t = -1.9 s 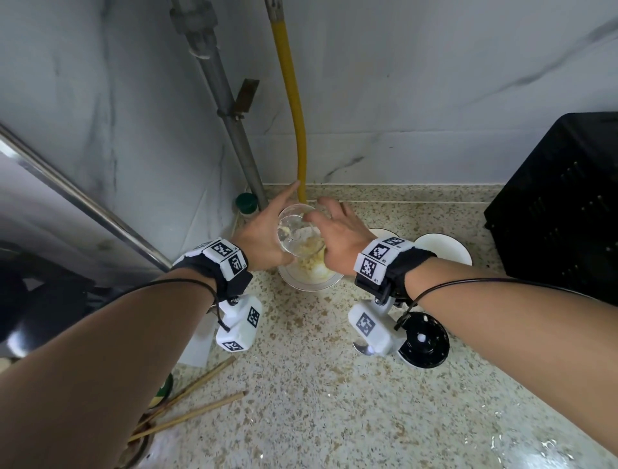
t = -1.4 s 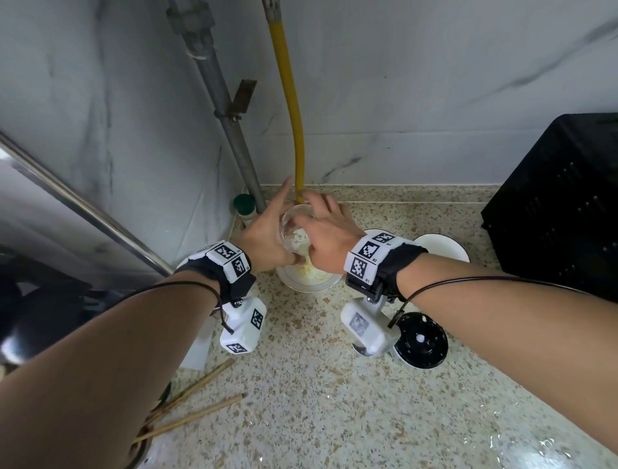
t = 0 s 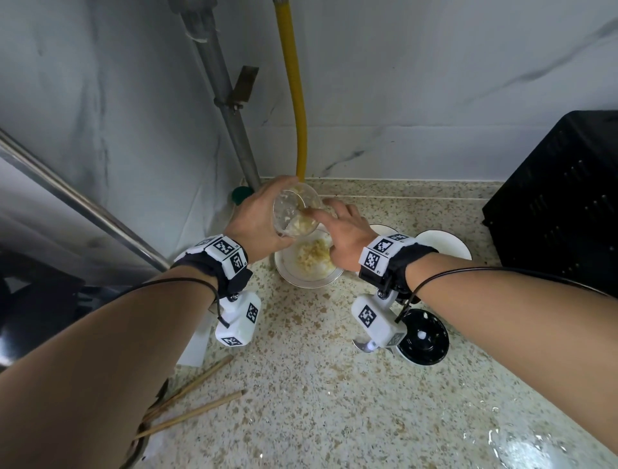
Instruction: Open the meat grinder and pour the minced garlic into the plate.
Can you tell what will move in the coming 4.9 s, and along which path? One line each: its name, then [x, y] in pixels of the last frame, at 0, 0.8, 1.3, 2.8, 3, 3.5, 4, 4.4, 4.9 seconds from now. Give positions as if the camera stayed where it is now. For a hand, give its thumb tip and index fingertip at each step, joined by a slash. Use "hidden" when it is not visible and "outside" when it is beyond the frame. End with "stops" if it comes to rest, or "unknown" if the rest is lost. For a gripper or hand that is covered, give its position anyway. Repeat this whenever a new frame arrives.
clear plastic grinder cup: [296, 210] [301, 214] [304, 213] [297, 209] [303, 207] [296, 207] [296, 209] [297, 209] [307, 224]
left hand: [303, 237]/[296, 177] [298, 247]/[300, 194] [298, 245]/[303, 193] [295, 239]/[297, 190] [295, 235]/[301, 186] [291, 239]/[298, 191] [298, 242]/[295, 186] [303, 241]/[296, 187] [306, 258]/[315, 202]
right hand: [340, 252]/[305, 213] [331, 255]/[302, 228] [334, 255]/[302, 234] [339, 255]/[304, 222] [321, 244]/[295, 217] [336, 256]/[302, 224] [334, 261]/[304, 220] [336, 257]/[305, 222] [339, 249]/[308, 218]

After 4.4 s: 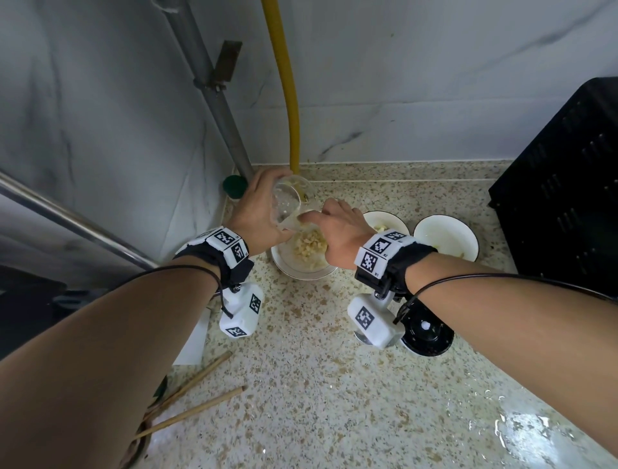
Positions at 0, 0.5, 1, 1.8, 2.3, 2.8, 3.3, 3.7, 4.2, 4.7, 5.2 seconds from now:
clear plastic grinder cup: [292, 198] [302, 214] [299, 207] [302, 194] [301, 198] [294, 199] [300, 195] [296, 201] [295, 200] [297, 198] [283, 211]
left hand: [300, 232]/[289, 175] [303, 250]/[310, 190] [300, 246]/[306, 182] [302, 225]/[296, 169] [308, 228]/[300, 169] [294, 229]/[293, 173] [301, 224]/[300, 172] [295, 230]/[295, 174] [293, 229]/[294, 174] [294, 228]/[296, 173] [283, 242]/[273, 183]
right hand: [335, 248]/[301, 212] [338, 239]/[304, 207] [347, 240]/[307, 209] [335, 242]/[288, 217] [338, 243]/[304, 203] [337, 242]/[306, 221] [330, 241]/[295, 213] [326, 239]/[300, 202] [315, 247]/[294, 225] [314, 244]/[295, 218] [322, 256]/[309, 235]

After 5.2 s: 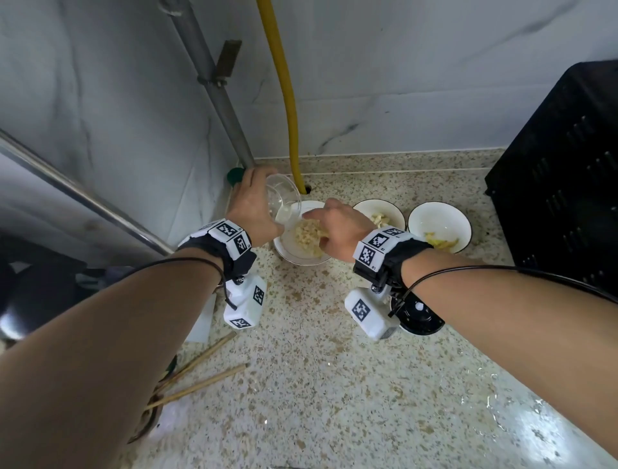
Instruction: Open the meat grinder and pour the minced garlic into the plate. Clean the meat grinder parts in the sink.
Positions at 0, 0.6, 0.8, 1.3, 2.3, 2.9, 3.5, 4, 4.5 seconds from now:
clear plastic grinder cup: [283, 198] [307, 236] [318, 264] [331, 301] [352, 321] [348, 327] [349, 308] [329, 325] outside
black round grinder lid: [420, 311] [420, 311] [420, 311] [420, 311] hidden hidden [407, 306] [377, 323] outside
grinder blade with white shaft: [364, 317] [364, 317] [364, 317] [369, 317] [376, 289] [366, 293] [352, 269] [322, 285] outside
left hand: [283, 228]/[274, 173] [312, 268]/[298, 206] [329, 295]/[318, 231] [335, 329]/[335, 272] [348, 356]/[371, 301] [343, 358]/[371, 302] [351, 337]/[363, 271] [344, 355]/[330, 284] outside
right hand: [320, 240]/[308, 221] [371, 269]/[357, 264] [382, 293]/[369, 283] [374, 316]/[367, 320] [376, 295]/[371, 294] [370, 297]/[364, 295] [392, 331]/[391, 286] [375, 347]/[355, 299] outside

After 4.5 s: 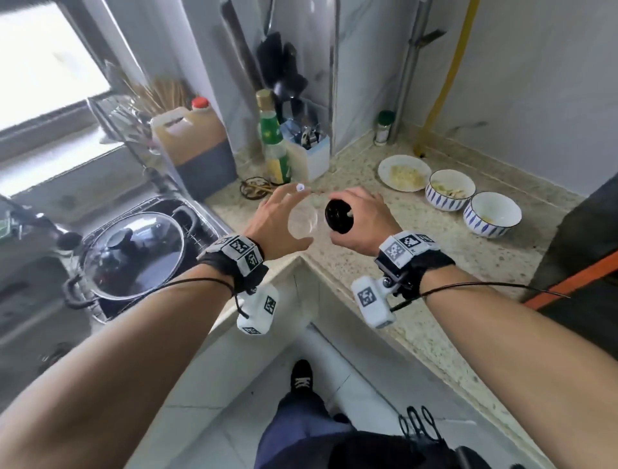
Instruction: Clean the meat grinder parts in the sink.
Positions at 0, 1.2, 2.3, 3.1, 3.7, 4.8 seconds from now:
clear plastic grinder cup: [302, 219] outside outside outside outside outside
black round grinder lid: [339, 216] outside outside outside stops
grinder blade with white shaft: [301, 188] outside outside outside outside outside
left hand: [313, 240]/[310, 189] outside outside outside outside outside
right hand: [334, 236]/[331, 199] outside outside outside outside outside

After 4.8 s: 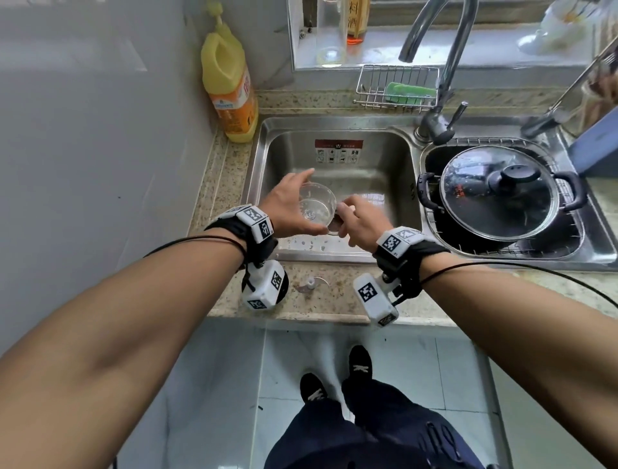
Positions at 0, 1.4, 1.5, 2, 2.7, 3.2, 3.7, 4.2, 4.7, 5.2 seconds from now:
clear plastic grinder cup: [317, 204] [385, 122] [383, 123] [387, 124] [387, 120] [389, 118] [380, 134] [385, 137] [374, 132] [375, 134]
left hand: [326, 232]/[311, 170] [378, 111]/[376, 120] [376, 110]/[370, 114] [377, 110]/[376, 113] [378, 107]/[376, 108] [379, 106]/[379, 106] [374, 123]/[370, 128] [371, 130]/[372, 134] [361, 133]/[359, 132] [363, 132]/[359, 133]
right hand: [338, 203]/[339, 213] [448, 106]/[457, 94] [447, 108]/[457, 98] [455, 107]/[449, 111] [461, 112]/[452, 114] [461, 113]/[454, 114] [441, 116]/[451, 108] [375, 160]/[367, 153] [382, 158]/[373, 148] [381, 164]/[367, 146]

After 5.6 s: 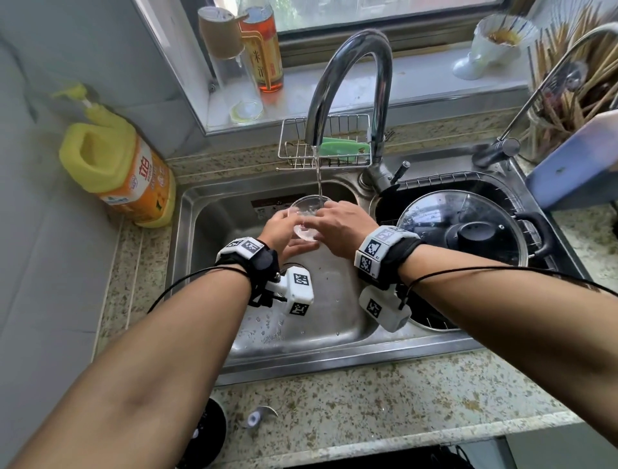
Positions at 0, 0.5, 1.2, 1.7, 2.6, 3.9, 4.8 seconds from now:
left hand: [307, 221]/[305, 213] [304, 234]/[302, 212] [307, 235]/[304, 195] [302, 222]/[306, 216] [302, 224]/[306, 203] [295, 229]/[306, 202] [330, 174]/[328, 196]
right hand: [313, 234]/[303, 224] [315, 241]/[305, 230] [323, 248]/[314, 240] [325, 244]/[314, 214] [319, 228]/[321, 215] [319, 226]/[315, 224] [316, 185]/[313, 205]

